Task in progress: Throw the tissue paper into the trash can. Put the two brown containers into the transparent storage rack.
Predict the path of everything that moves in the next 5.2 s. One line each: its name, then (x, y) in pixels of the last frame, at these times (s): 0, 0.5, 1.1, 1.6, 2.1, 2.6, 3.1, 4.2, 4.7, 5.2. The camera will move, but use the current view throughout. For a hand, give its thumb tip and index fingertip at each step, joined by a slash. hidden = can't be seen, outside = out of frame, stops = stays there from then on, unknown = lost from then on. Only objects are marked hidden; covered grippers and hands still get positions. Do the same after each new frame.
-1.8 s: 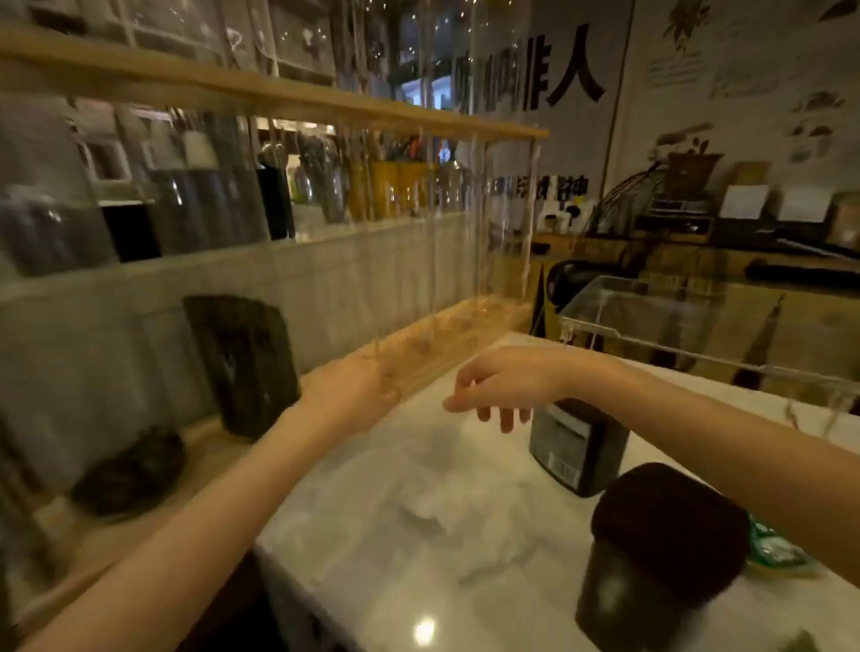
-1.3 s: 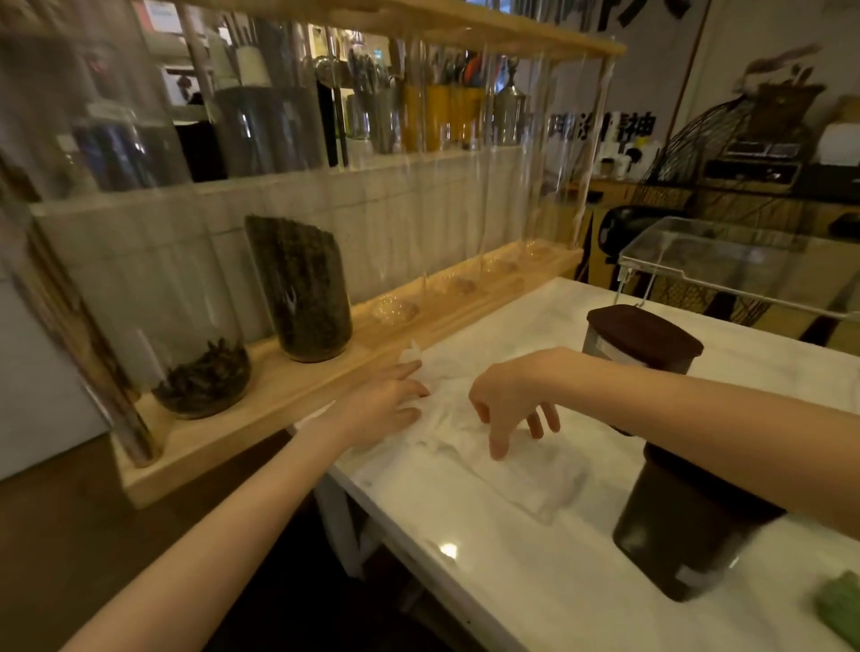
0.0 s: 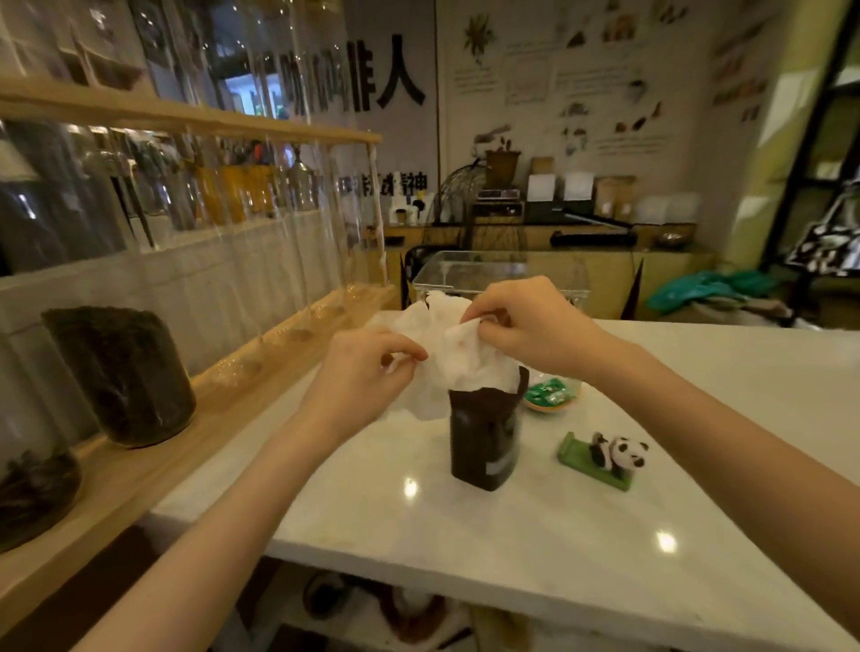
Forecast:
white tissue paper: (446, 350) (761, 612) outside outside outside outside outside hidden hidden hidden
brown lidded container: (486, 430) (486, 430) (486, 430) (486, 430) (486, 430) (486, 430) (486, 430) (484, 423) (481, 398) (462, 275)
left hand: (416, 357)/(431, 348) (728, 635)/(765, 600) outside outside outside outside outside (495, 467)/(467, 397) (494, 433)/(473, 383) (474, 302)/(463, 260)
right hand: (479, 317)/(451, 319) (830, 586)/(783, 578) outside outside outside outside outside (508, 458)/(509, 392) (487, 408)/(497, 367) (476, 275)/(472, 260)

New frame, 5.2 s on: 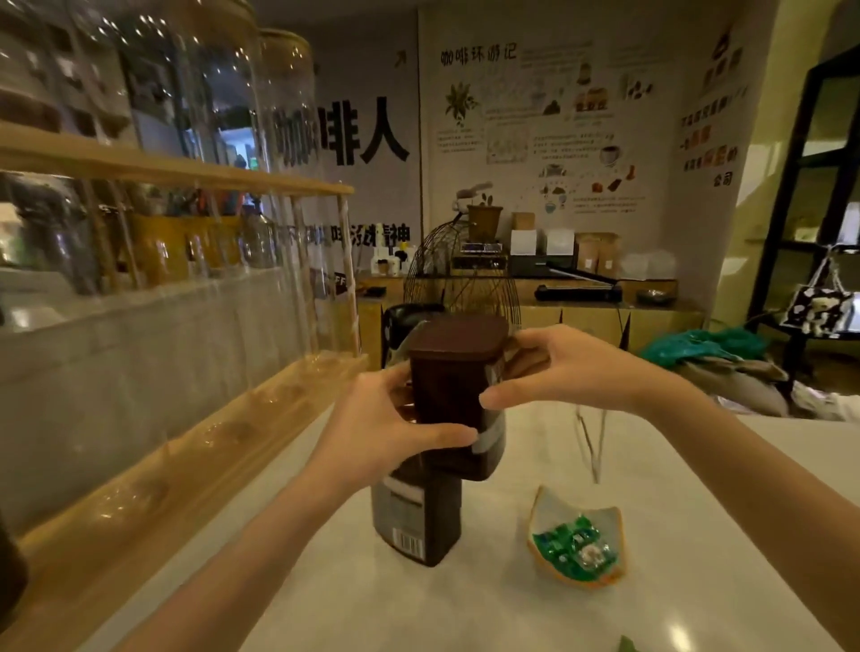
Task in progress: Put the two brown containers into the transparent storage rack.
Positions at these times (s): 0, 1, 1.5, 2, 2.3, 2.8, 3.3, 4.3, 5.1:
brown lidded container: (458, 394) (436, 324) (434, 323) (431, 324) (431, 324) (420, 309) stops
brown lidded container with barcode label: (417, 511) (417, 511) (417, 511) (417, 511) (417, 511) (417, 511) (420, 484) (479, 319) (486, 328)
left hand: (478, 440)/(459, 368) (445, 336)/(428, 305) (445, 328)/(429, 301) (444, 326)/(424, 302) (441, 333)/(419, 306) (418, 404)/(431, 386) (450, 511)/(417, 428) (488, 321)/(487, 272) (479, 313)/(483, 285)
right hand: (481, 401)/(471, 367) (438, 322)/(461, 303) (443, 344)/(454, 319) (446, 347)/(451, 328) (452, 355)/(447, 326) (468, 505)/(451, 460) (437, 534)/(427, 488) (470, 364)/(485, 317) (479, 351)/(496, 327)

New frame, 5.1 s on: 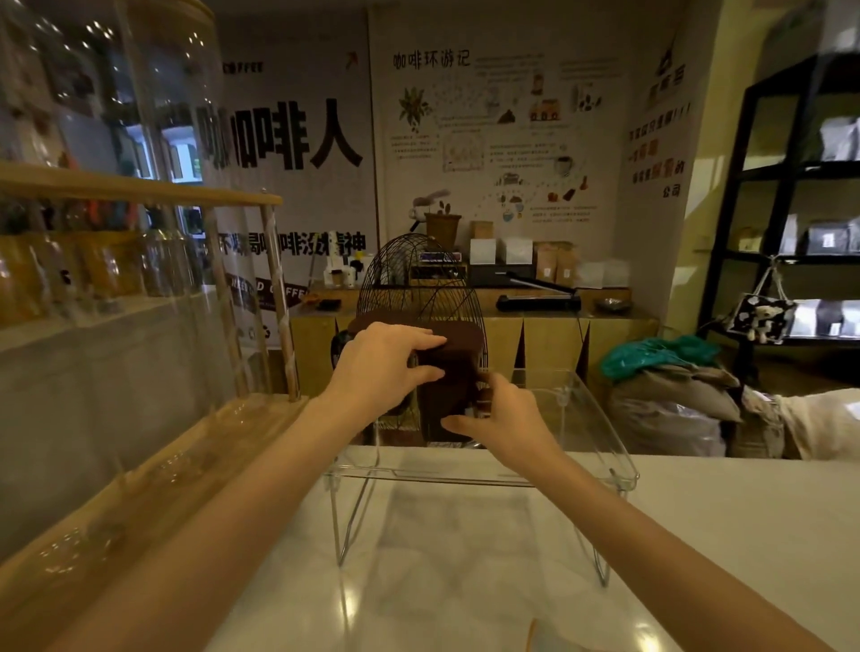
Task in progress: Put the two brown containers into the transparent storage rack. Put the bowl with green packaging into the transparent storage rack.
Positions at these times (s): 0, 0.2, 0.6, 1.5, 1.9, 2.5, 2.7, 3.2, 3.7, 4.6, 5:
brown lidded container with barcode label: (450, 382) (452, 383) (449, 375) (448, 366) (442, 361) stops
orange-rimmed bowl with green packets: (558, 640) (558, 640) (558, 640) (558, 640) (558, 640) outside outside (562, 620) (561, 424) (545, 386) (548, 385)
left hand: (440, 368)/(444, 328) (439, 384)/(453, 337) (436, 360)/(461, 317) (461, 367)/(463, 314) (510, 478)/(504, 413) outside outside outside (552, 442)/(557, 451) (539, 386)/(539, 400) (538, 384)/(538, 403)
right hand: (441, 417)/(462, 378) (447, 413)/(466, 380) (443, 402)/(464, 372) (514, 417)/(503, 384) (637, 602)/(620, 579) outside outside (639, 606)/(618, 607) (617, 389)/(595, 387) (582, 358)/(571, 351) (588, 370)/(575, 367)

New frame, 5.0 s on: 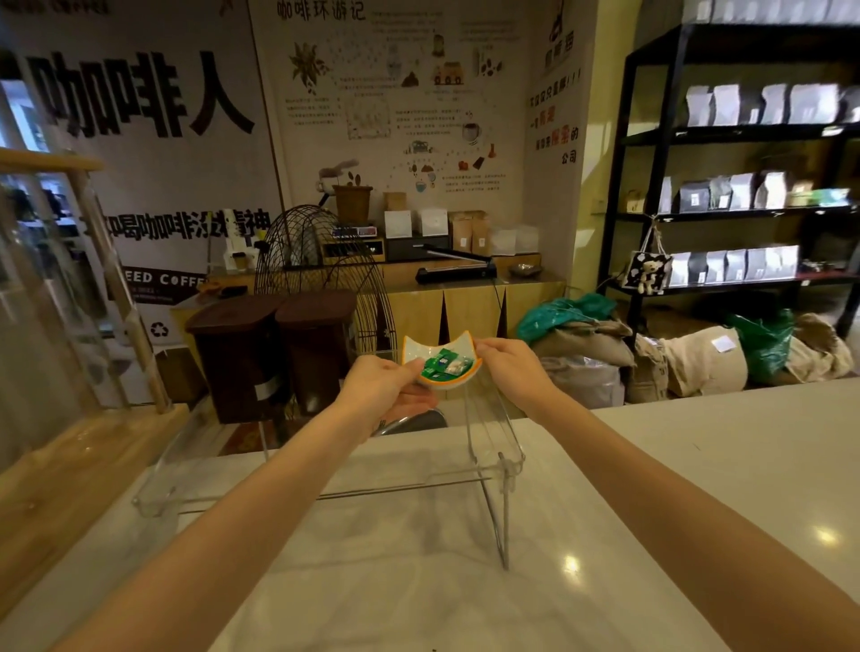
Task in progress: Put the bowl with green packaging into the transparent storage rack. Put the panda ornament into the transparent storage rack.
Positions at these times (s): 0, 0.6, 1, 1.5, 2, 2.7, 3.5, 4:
panda ornament on green base: outside outside outside outside outside (481, 440) (457, 402) (454, 412)
left hand: (425, 363)/(429, 383) (499, 461)/(488, 394) outside outside outside (435, 483)/(443, 447) (431, 422)/(433, 404) (414, 359)/(411, 342)
right hand: (479, 341)/(469, 339) (551, 501)/(529, 486) outside outside outside (491, 433)/(494, 396) (465, 382)/(480, 356) (486, 391)/(490, 329)

